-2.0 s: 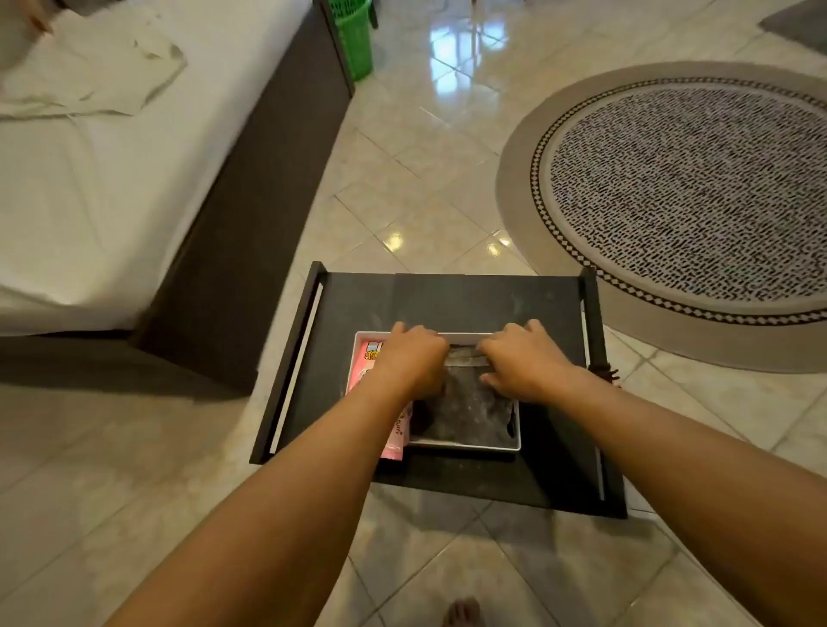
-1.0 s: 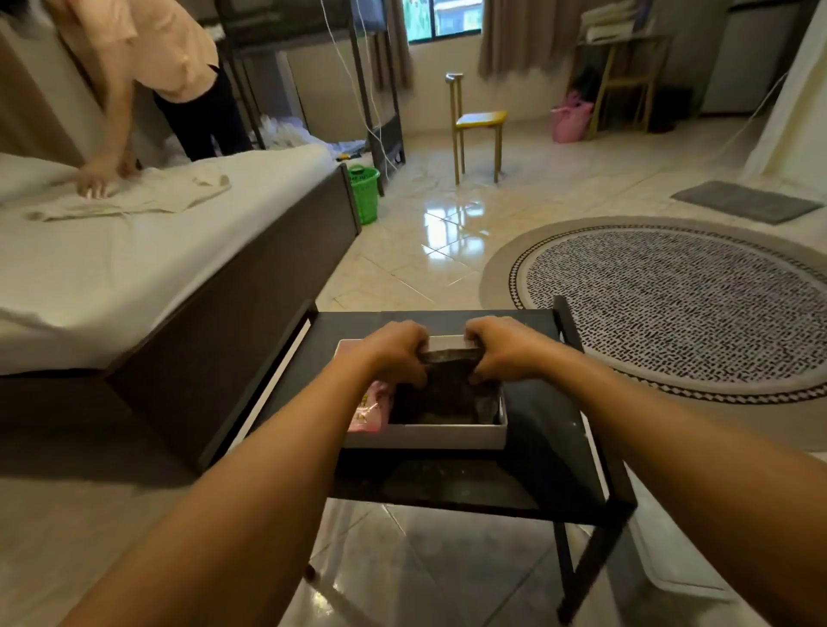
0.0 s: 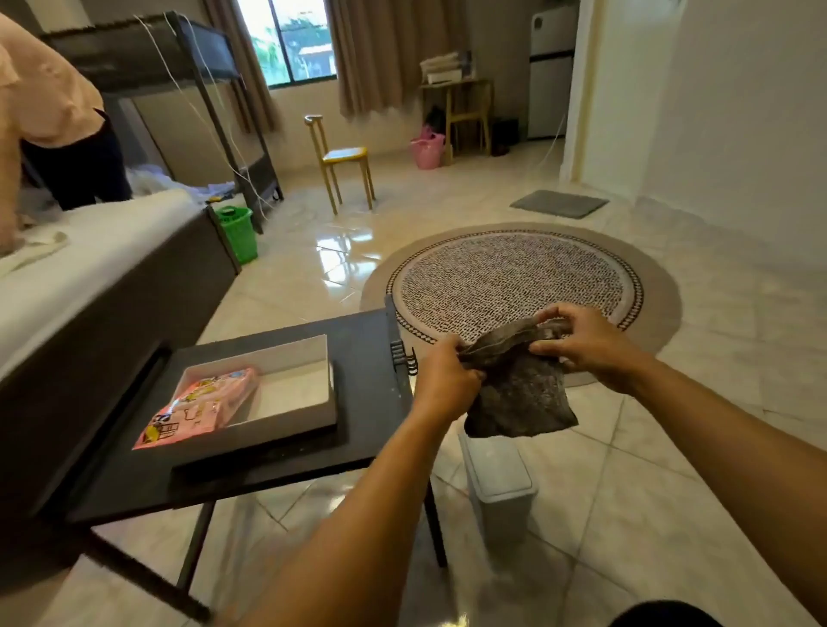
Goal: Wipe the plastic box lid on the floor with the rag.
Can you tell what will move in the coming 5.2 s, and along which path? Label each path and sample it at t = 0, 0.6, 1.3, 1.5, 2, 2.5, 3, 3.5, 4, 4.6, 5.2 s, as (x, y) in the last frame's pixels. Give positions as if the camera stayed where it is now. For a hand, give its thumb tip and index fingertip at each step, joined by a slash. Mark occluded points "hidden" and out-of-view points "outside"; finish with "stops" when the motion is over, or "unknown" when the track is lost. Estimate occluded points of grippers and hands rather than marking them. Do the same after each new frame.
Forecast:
dark gray folded rag: (517, 383) (498, 451) (497, 469) (501, 464) (491, 462) (491, 468) (486, 453) (485, 458) (487, 456) (488, 462) (481, 453)
left hand: (479, 371)/(475, 352) (463, 442)/(456, 426) (500, 465)/(475, 435) (512, 455)/(493, 417) (519, 465)/(503, 428) (530, 467)/(511, 429) (514, 450)/(501, 421) (515, 456)/(497, 424) (519, 458)/(491, 420) (520, 457)/(503, 431) (507, 448)/(494, 421)
right hand: (530, 349)/(529, 327) (503, 433)/(505, 417) (527, 452)/(513, 434) (522, 445)/(510, 426) (516, 439)/(504, 413) (523, 453)/(510, 421) (521, 458)/(512, 423) (520, 461)/(507, 426) (519, 460)/(503, 428) (521, 465)/(501, 429) (515, 459)/(501, 432)

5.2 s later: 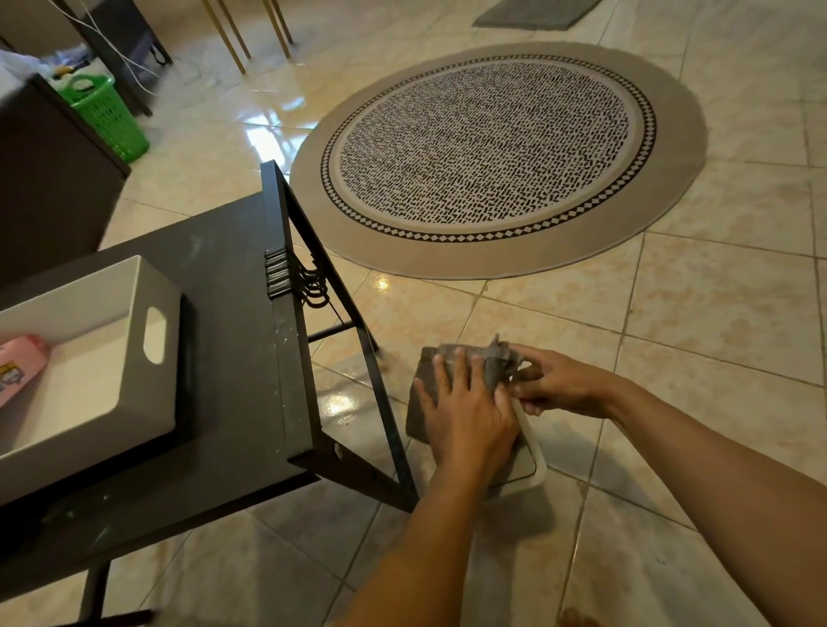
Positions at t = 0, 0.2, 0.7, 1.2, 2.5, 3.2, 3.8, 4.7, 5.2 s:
dark gray folded rag: (460, 393) (471, 407) (467, 400) (456, 402) (463, 409) (493, 448) (481, 442) (482, 407) (484, 402)
light gray lidded plastic box: (499, 437) (499, 437) (499, 437) (499, 437) (499, 437) (499, 437) (499, 437) (499, 437) (509, 397)
left hand: (497, 383)/(475, 343) (517, 402)/(494, 359) (508, 392)/(481, 351) (488, 392)/(458, 354) (503, 409)/(475, 364) (541, 469)/(512, 418) (522, 462)/(495, 406) (522, 414)/(504, 368) (517, 413)/(492, 366)
right hand: (509, 393)/(486, 354) (512, 397)/(481, 353) (510, 398)/(485, 347) (505, 395)/(491, 349) (514, 406)/(491, 342) (519, 388)/(506, 330) (525, 385)/(511, 329) (525, 384)/(504, 330) (534, 387)/(522, 329)

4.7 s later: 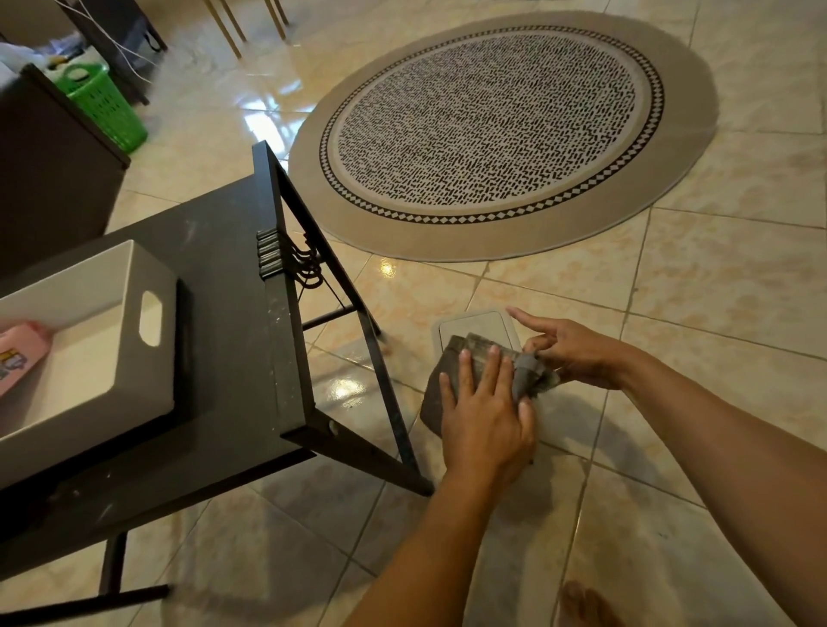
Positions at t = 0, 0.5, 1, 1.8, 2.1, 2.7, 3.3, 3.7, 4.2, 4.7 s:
dark gray folded rag: (481, 387) (483, 381) (490, 379) (467, 372) (464, 371) (463, 371) (459, 370) (458, 368) (491, 372) (456, 372)
light gray lidded plastic box: (481, 375) (497, 373) (496, 357) (516, 386) (527, 381) stops
left hand: (521, 393)/(503, 347) (517, 391)/(491, 345) (518, 400)/(499, 350) (505, 397)/(486, 355) (503, 397)/(484, 354) (502, 397)/(484, 353) (494, 392)/(478, 346) (496, 391)/(478, 342) (531, 399)/(517, 348) (498, 392)/(479, 346)
right hand: (525, 363)/(503, 309) (533, 366)/(522, 308) (479, 308)/(463, 304) (559, 380)/(546, 328) (560, 386)/(542, 327) (549, 353)/(539, 324) (550, 406)/(534, 330) (552, 414)/(534, 331) (562, 414)/(527, 334) (561, 413)/(528, 336)

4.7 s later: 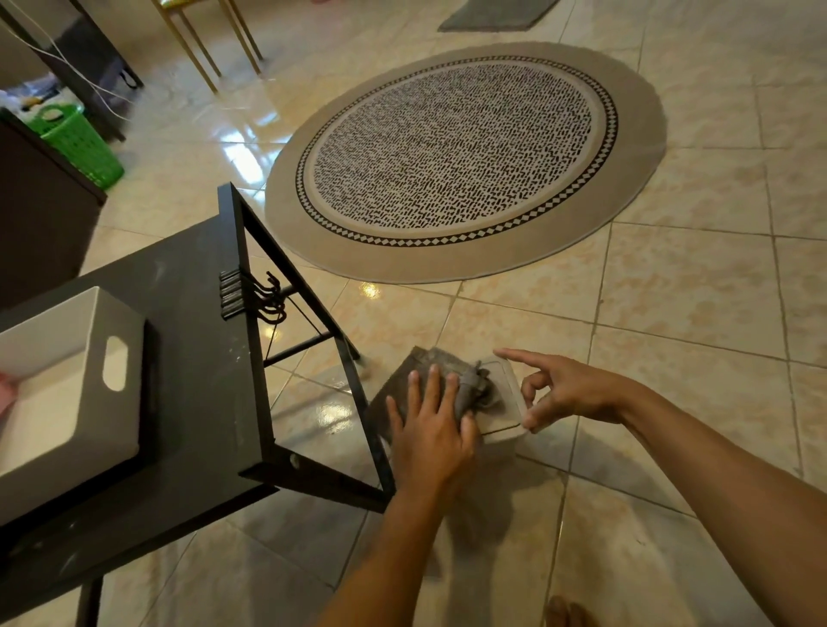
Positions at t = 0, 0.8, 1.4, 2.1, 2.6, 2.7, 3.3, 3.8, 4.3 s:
dark gray folded rag: (426, 394) (437, 394) (456, 405) (424, 389) (433, 411) (463, 411) (435, 386) (448, 421) (461, 404)
left hand: (466, 411)/(448, 367) (479, 417)/(464, 371) (502, 435)/(483, 383) (459, 395)/(437, 356) (469, 435)/(457, 387) (507, 447)/(497, 395) (476, 399)/(454, 356) (490, 450)/(475, 399) (502, 420)/(482, 377)
right hand: (529, 427)/(495, 354) (533, 415)/(507, 349) (522, 408)/(504, 350) (526, 410)/(507, 348) (526, 409)/(507, 348) (526, 406)/(505, 346) stops

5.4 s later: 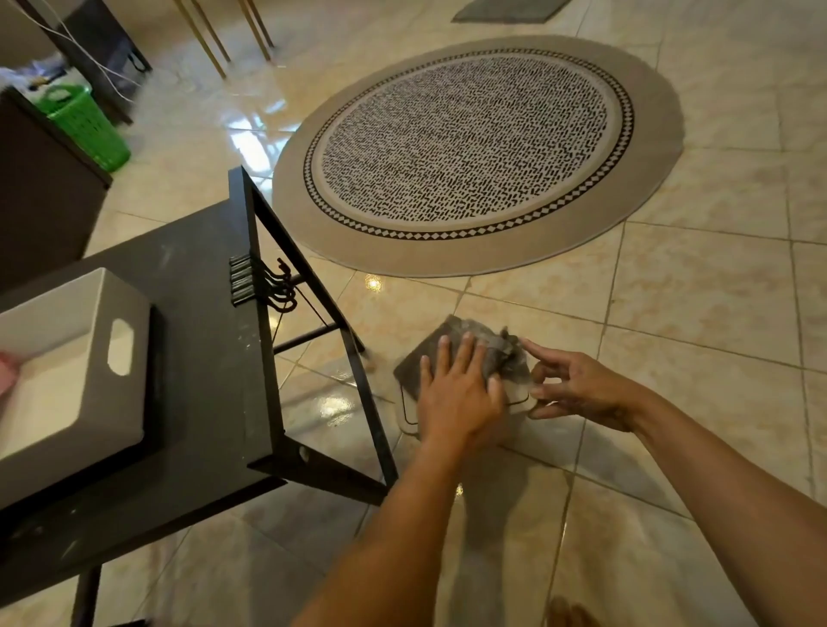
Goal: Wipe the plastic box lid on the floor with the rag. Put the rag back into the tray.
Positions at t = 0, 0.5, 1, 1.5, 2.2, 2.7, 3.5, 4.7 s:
dark gray folded rag: (455, 363) (457, 367) (464, 367) (459, 368) (433, 388) (455, 378) (496, 384) outside
light gray lidded plastic box: (468, 398) (468, 398) (468, 398) (468, 398) (488, 383) (501, 390) stops
left hand: (491, 372)/(478, 333) (494, 373)/(476, 335) (500, 378)/(481, 337) (497, 380)/(477, 339) (465, 397)/(438, 358) (485, 394)/(465, 352) (474, 345)/(436, 315) outside
right hand: (528, 398)/(511, 349) (528, 399)/(511, 348) (527, 398)/(510, 348) (530, 396)/(518, 342) (539, 396)/(534, 339) (555, 350)/(542, 329) (544, 352)/(524, 355) outside

